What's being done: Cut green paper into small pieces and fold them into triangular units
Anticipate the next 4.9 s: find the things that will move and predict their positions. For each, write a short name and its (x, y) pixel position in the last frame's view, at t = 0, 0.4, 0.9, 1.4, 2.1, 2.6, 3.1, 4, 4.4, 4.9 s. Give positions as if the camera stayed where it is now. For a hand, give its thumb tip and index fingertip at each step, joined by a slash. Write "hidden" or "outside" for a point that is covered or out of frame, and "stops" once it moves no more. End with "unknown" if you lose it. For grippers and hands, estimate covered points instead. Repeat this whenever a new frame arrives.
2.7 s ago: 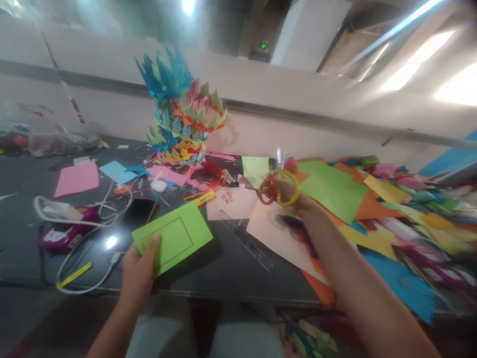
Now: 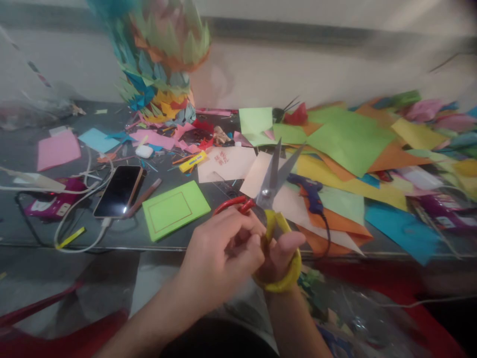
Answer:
red and yellow handled scissors: (265, 211) (266, 211) (272, 220) (266, 236) (261, 242) (251, 236) (246, 226) (240, 214) (239, 220) (243, 221)
left hand: (252, 238)/(259, 247) (182, 187)/(189, 203) (221, 211)/(228, 211) (220, 230)/(225, 239) (220, 242)/(220, 250) (234, 249)/(241, 249) (247, 254)/(256, 279) (225, 239)/(225, 250) (223, 246)/(225, 255) (232, 253)/(239, 261)
right hand: (302, 233)/(231, 214) (322, 227)/(232, 219) (334, 252)/(229, 232) (340, 260)/(245, 265) (327, 266)/(230, 269) (296, 274)/(202, 250) unknown

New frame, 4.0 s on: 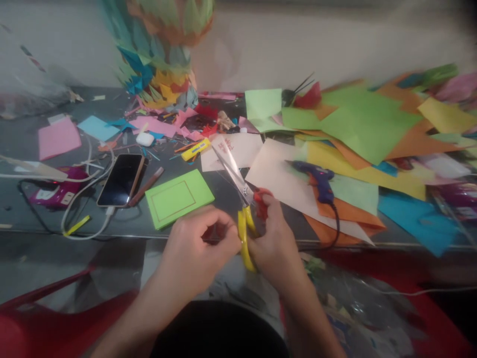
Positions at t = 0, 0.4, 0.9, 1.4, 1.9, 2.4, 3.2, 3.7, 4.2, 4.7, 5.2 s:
red and yellow handled scissors: (246, 203) (245, 209) (251, 210) (248, 202) (246, 202) (234, 198) (236, 197) (235, 195) (237, 194) (234, 196) (247, 196)
left hand: (231, 229)/(231, 239) (229, 236)/(231, 244) (238, 243)/(246, 251) (227, 238)/(233, 247) (222, 235)/(227, 243) (222, 212)/(223, 210) (227, 210)/(227, 207) (229, 210)/(229, 203) (228, 208)/(230, 200) (220, 205)/(223, 206) (188, 195)/(190, 210)
right hand: (234, 227)/(253, 195) (225, 237)/(242, 199) (225, 242)/(243, 202) (238, 231)/(254, 200) (241, 231)/(256, 200) (240, 221)/(248, 198) (241, 218)/(246, 197) (241, 216)/(245, 197) (241, 216)/(247, 196) (239, 220)/(243, 199) (244, 218)/(248, 200)

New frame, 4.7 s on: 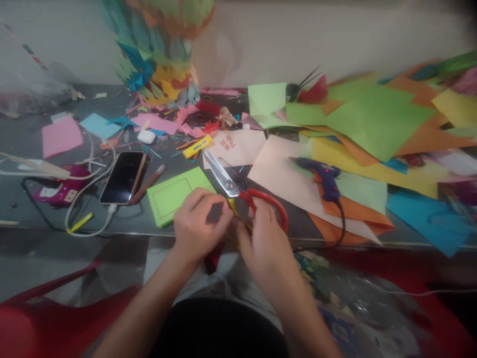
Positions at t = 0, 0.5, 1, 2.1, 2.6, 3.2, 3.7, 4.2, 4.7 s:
red and yellow handled scissors: (236, 194) (250, 194) (253, 193) (251, 190) (232, 187) (229, 190) (238, 191) (247, 191) (251, 188)
left hand: (222, 203)/(225, 204) (189, 193)/(191, 208) (225, 205)/(230, 204) (237, 213)/(239, 211) (225, 207)/(225, 213) (221, 203)/(222, 209) (222, 206)/(221, 210) (214, 205)/(214, 219) (236, 213)/(243, 214)
right hand: (241, 219)/(245, 197) (246, 217)/(251, 198) (249, 216)/(259, 196) (251, 215)/(261, 195) (243, 209)/(241, 190) (234, 211)/(236, 190) (244, 210)/(241, 193) (254, 208)/(248, 196) (253, 204)/(249, 193)

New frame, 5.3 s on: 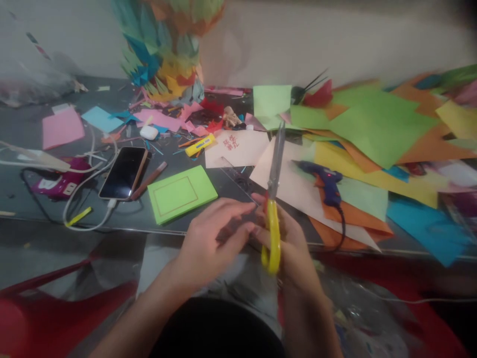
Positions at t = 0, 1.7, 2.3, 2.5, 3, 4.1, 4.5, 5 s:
left hand: (250, 225)/(256, 209) (162, 238)/(165, 223) (276, 266)/(283, 261) (271, 260)/(280, 264) (270, 251)/(278, 261) (265, 244)/(263, 254) (263, 244)/(263, 253) (263, 249)/(273, 253)
right hand: (248, 225)/(254, 195) (302, 194)/(244, 204) (274, 191)/(250, 188) (267, 193)/(248, 191) (265, 191)/(244, 193) (265, 191)/(255, 192) (267, 190)/(252, 191) (269, 190)/(252, 190)

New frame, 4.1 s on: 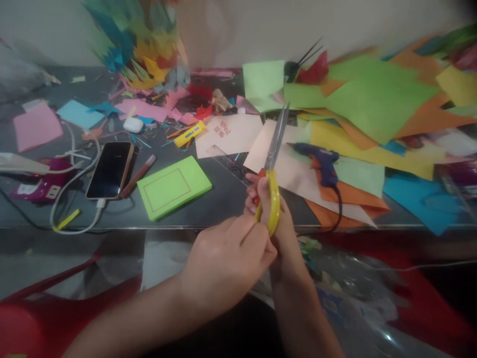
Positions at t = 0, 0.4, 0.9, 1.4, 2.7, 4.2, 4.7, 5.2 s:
red and yellow handled scissors: (270, 176) (268, 177) (269, 176) (262, 175) (272, 179) (274, 231) (270, 233) (267, 241)
green paper with drawn rectangle: (174, 187) (174, 187) (174, 187) (174, 187) hidden (193, 180) (207, 201) (206, 211)
left hand: (261, 232)/(260, 242) (259, 232)/(259, 241) (259, 236)/(269, 240) (252, 231)/(255, 241) (227, 235)/(239, 239) (170, 185)/(171, 166) (187, 205)/(191, 183) (185, 212)/(189, 189)
right hand: (259, 176)/(249, 179) (260, 175)/(246, 178) (263, 175)/(245, 176) (252, 177)/(242, 180) (269, 179)/(249, 177) (263, 231)/(251, 226) (265, 225)/(251, 229) (260, 243)/(252, 245)

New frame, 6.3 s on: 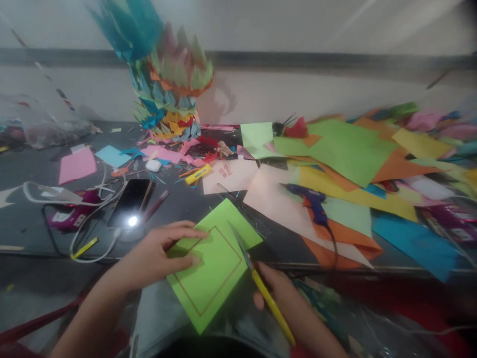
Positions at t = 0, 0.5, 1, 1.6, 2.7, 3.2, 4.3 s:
red and yellow handled scissors: (256, 276) (259, 274) (258, 272) (262, 272) (267, 218) (204, 190) (228, 182)
green paper with drawn rectangle: (211, 265) (214, 271) (214, 267) (209, 250) (212, 251) (211, 248) (206, 248)
left hand: (199, 259)/(207, 238) (203, 260)/(218, 240) (205, 261)/(221, 244) (199, 242)/(207, 224) (203, 226)/(205, 230) (198, 228)/(200, 226) (195, 231)/(207, 225)
right hand: (257, 291)/(250, 286) (249, 268)/(245, 278) (249, 272)/(244, 279) (260, 282)/(256, 292) (243, 222)/(252, 220) (200, 199)/(206, 191) (218, 184)/(229, 177)

